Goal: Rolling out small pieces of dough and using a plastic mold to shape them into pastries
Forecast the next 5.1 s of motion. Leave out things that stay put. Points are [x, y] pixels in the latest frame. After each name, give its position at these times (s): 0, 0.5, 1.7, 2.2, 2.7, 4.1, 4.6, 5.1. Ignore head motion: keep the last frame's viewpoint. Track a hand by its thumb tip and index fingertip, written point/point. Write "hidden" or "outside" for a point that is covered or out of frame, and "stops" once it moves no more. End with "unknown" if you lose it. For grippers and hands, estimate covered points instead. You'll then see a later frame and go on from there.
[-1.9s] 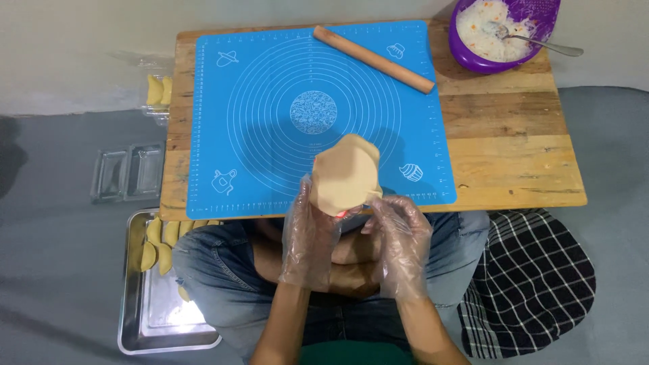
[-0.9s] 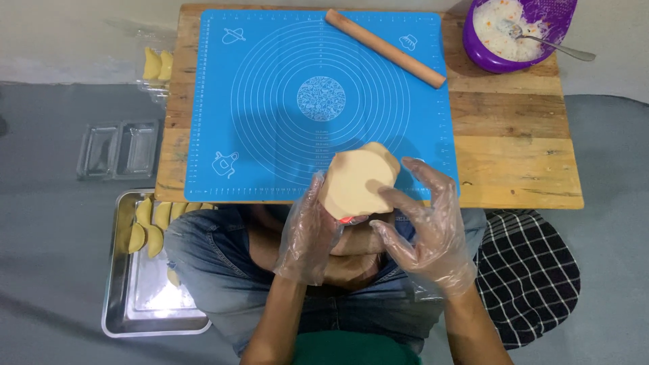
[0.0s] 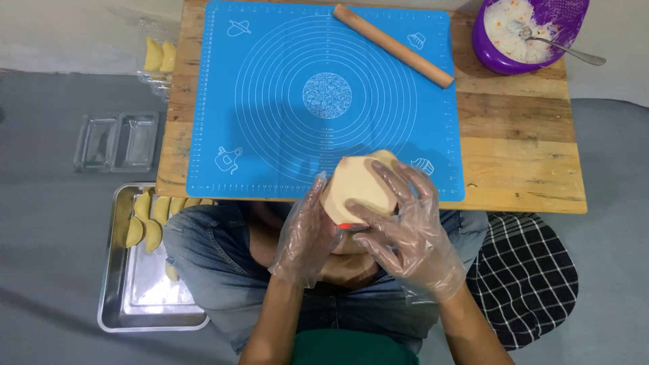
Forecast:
red plastic pastry mold: [346, 225] [342, 227] [351, 221] [358, 222] [353, 222] [330, 213] [346, 227] [341, 230]
left hand: [325, 179]/[350, 169] [319, 180]/[348, 171] [314, 176]/[353, 160] [321, 176]/[346, 161] [318, 173]/[341, 158] [309, 171]/[357, 170] [299, 173]/[345, 161] [299, 175]/[347, 165]
right hand: [363, 235]/[348, 203] [355, 229]/[341, 196] [335, 221]/[341, 198] [334, 216]/[341, 199] [328, 212]/[334, 210] [330, 229]/[332, 214] [339, 236]/[343, 196] [342, 234]/[338, 193]

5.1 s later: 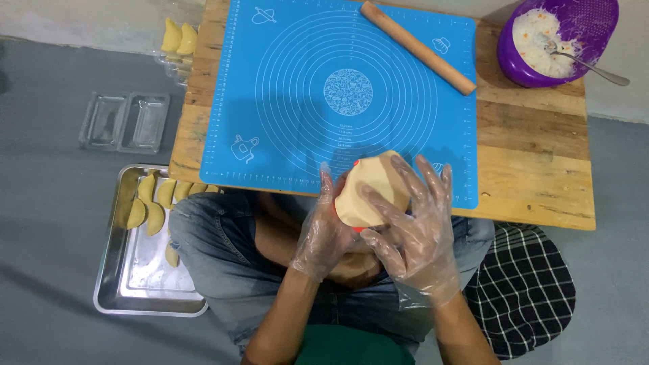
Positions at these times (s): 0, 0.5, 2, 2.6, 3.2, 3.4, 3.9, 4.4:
flat round dough sheet: [371, 192] [370, 195] [367, 206] [376, 205] [372, 202] stops
red plastic pastry mold: [359, 228] [357, 231] [346, 244] [355, 243] [353, 239] [356, 239] [358, 241] [362, 239]
left hand: [321, 169]/[369, 163] [323, 171]/[368, 168] [316, 174]/[351, 171] [330, 171]/[363, 170] [329, 166]/[364, 165] [329, 169]/[369, 166] [322, 174]/[373, 169] [326, 174]/[376, 168]
right hand: [364, 231]/[363, 190] [371, 227]/[366, 187] [414, 188]/[414, 167] [413, 196]/[420, 190] [431, 188]/[444, 179] [385, 226]/[383, 191] [374, 227]/[372, 188] [390, 222]/[393, 182]

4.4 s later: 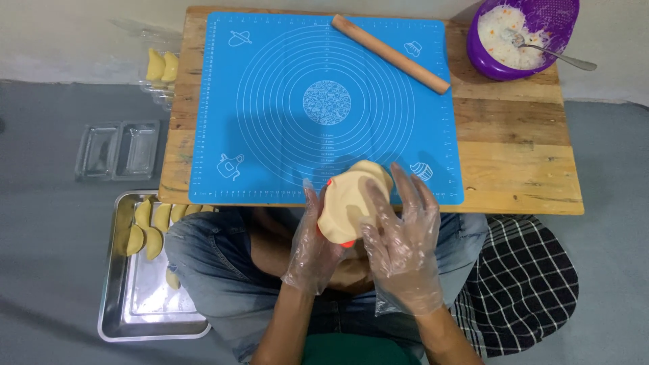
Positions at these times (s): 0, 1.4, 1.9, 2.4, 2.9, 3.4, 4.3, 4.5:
flat round dough sheet: [354, 203] [353, 198] [350, 200] [353, 225] [356, 229] [358, 231] [355, 227] [353, 222]
red plastic pastry mold: [347, 243] [351, 238] [347, 241] [330, 255] stops
left hand: [305, 183]/[355, 173] [300, 185]/[343, 173] [298, 187]/[339, 173] [312, 183]/[367, 196] [318, 184]/[374, 202] [323, 184]/[375, 201] [319, 183]/[371, 197] [317, 181]/[370, 189]
right hand: [368, 223]/[366, 185] [370, 228]/[369, 196] [365, 233]/[361, 203] [384, 253]/[358, 247] [392, 256]/[358, 243] [377, 253]/[381, 205] [380, 243]/[350, 209] [369, 242]/[352, 204]

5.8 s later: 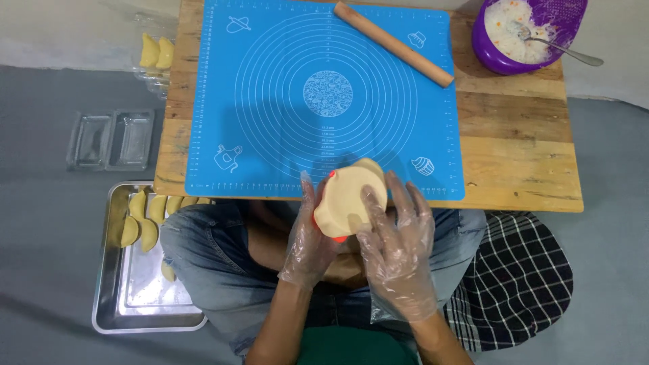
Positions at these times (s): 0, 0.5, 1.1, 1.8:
flat round dough sheet: [351, 200] [353, 195] [356, 194] [356, 218]
red plastic pastry mold: [340, 238] [328, 196] [332, 196] [330, 245]
left hand: [302, 177]/[351, 169] [305, 185]/[344, 171] [315, 194]/[338, 172] [313, 177]/[369, 192]
right hand: [367, 229]/[367, 190] [367, 228]/[373, 191] [363, 230]/[370, 198] [389, 257]/[360, 238]

